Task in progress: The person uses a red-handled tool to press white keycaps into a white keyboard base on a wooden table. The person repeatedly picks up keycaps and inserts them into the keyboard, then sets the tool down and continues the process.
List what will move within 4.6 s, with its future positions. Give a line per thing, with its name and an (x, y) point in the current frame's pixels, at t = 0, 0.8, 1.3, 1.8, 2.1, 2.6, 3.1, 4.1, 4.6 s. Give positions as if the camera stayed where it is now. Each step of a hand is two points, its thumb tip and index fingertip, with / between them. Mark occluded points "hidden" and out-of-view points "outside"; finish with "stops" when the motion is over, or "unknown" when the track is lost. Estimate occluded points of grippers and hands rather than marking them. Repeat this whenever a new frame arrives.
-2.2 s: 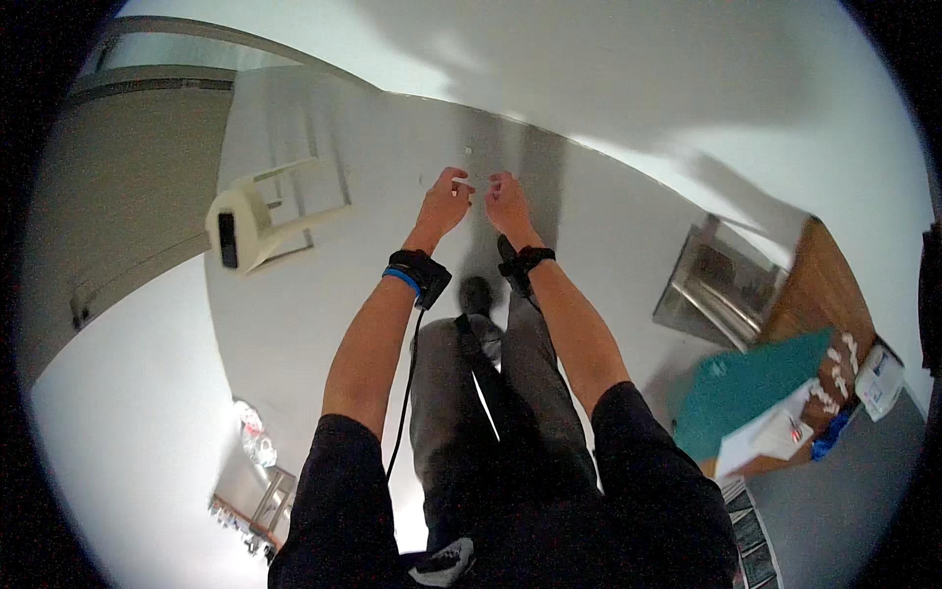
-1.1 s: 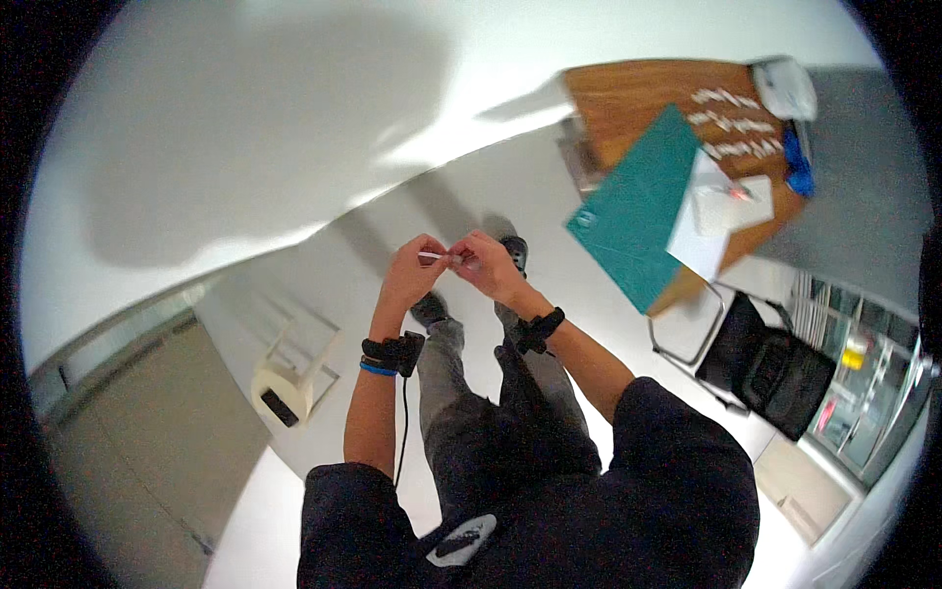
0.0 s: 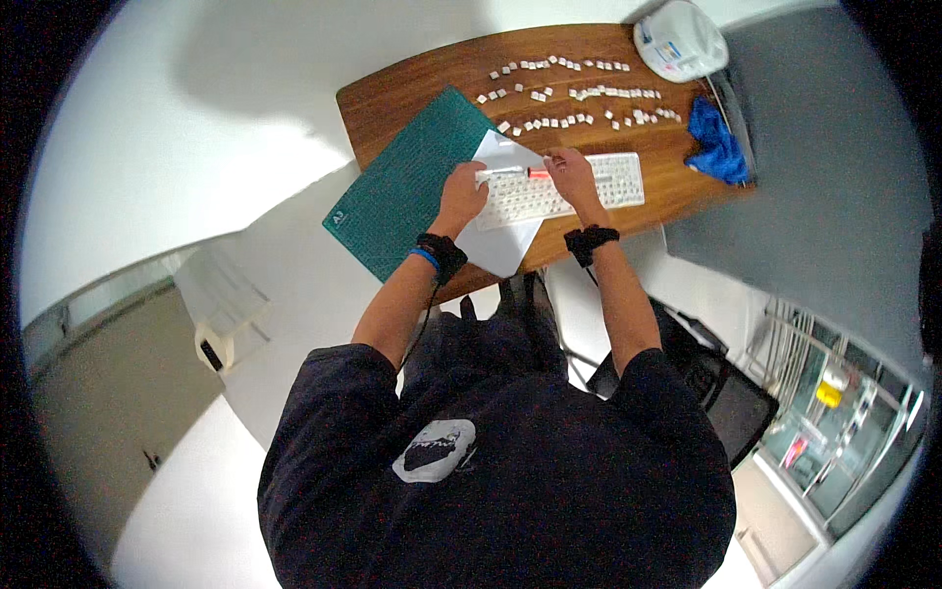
white keyboard base: (559, 190) (559, 190) (559, 190) (550, 190) (555, 191) (569, 198) (599, 195) (632, 183) (620, 173)
red-handled screwdriver: (539, 174) (539, 174) (539, 174) (539, 174) (535, 174) (568, 181) (583, 198) (611, 183) (636, 175)
left hand: (485, 186)/(481, 167) (495, 150)/(490, 147) (477, 162)/(465, 158) (498, 200)/(464, 185) (497, 205)/(466, 187) (504, 208)/(490, 198) (522, 205)/(513, 189) (578, 181)/(567, 164) (559, 173)/(543, 158)
right hand: (543, 163)/(548, 156) (523, 148)/(524, 144) (520, 145)/(519, 141) (530, 136)/(533, 130) (542, 179)/(539, 165) (575, 189)/(569, 172) (583, 200)/(579, 192) (613, 194)/(621, 193) (634, 178)/(641, 174)

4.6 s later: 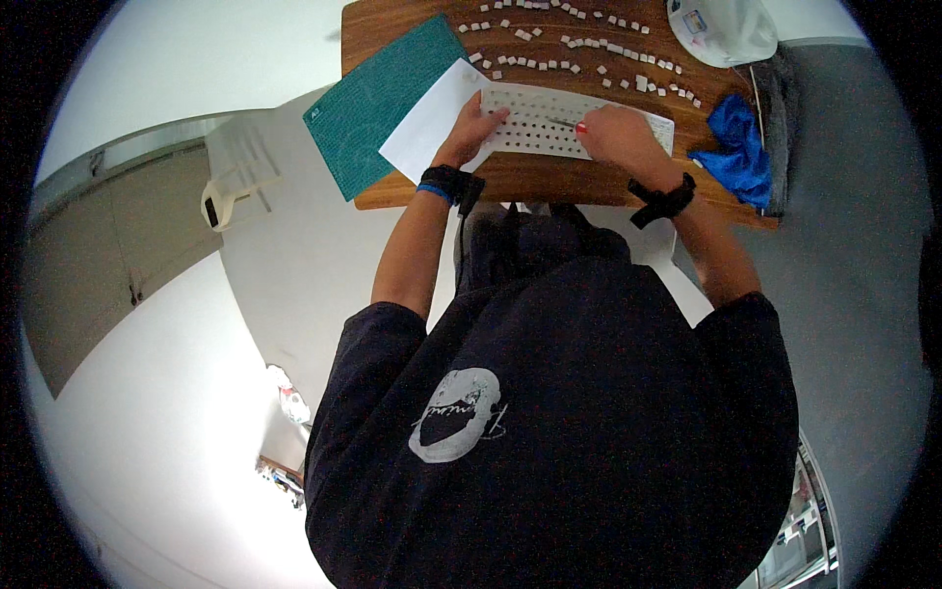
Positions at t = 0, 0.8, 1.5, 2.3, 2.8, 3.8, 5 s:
white keyboard base: (574, 127) (568, 127) (557, 116) (545, 121) (548, 128) (557, 131) (565, 133)
red-handled screwdriver: (580, 128) (541, 127) (530, 122) (513, 124) (507, 121) (528, 123) hidden
left hand: (507, 111)/(502, 96) (500, 119)/(494, 102) (484, 115)/(478, 100) (470, 120)/(466, 106) (472, 126)/(468, 109) (482, 123)/(476, 110) (486, 118)/(482, 103)
right hand: (584, 134)/(599, 135) (549, 132)/(562, 142) (542, 136)/(550, 130) (534, 134)/(534, 120) (519, 129)/(524, 120) (536, 129)/(550, 114) (518, 126)/(524, 118)

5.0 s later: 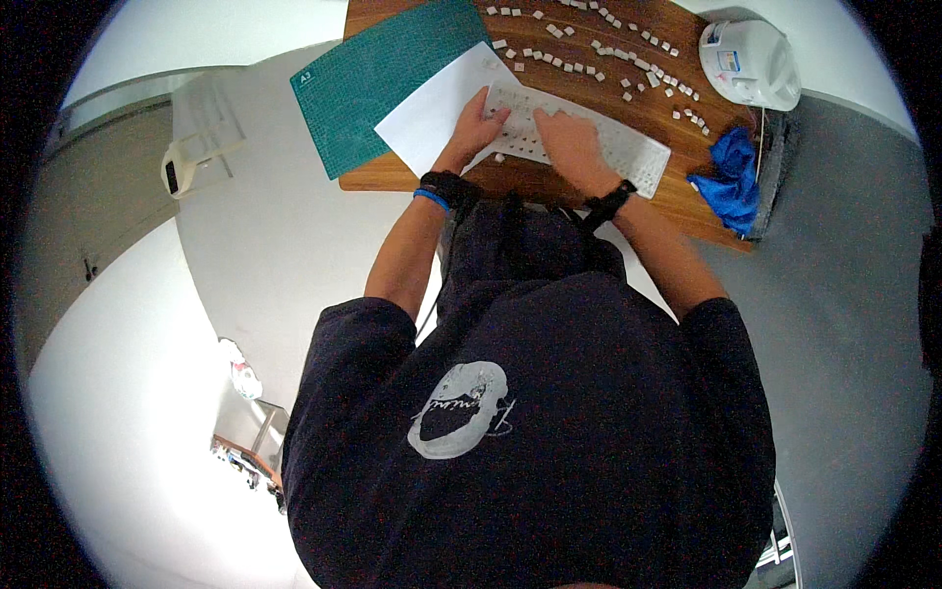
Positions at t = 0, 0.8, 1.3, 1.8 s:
white keyboard base: (574, 137) (562, 131) (554, 125) (552, 123)
red-handled screwdriver: hidden (551, 142) (590, 115) (592, 119)
left hand: (503, 111)/(499, 94) (489, 112)/(486, 97) (466, 111)/(456, 96) (473, 185)/(482, 178)
right hand: (539, 128)/(547, 120) (552, 141)/(570, 138) (599, 126)/(604, 111) (599, 131)/(602, 115)

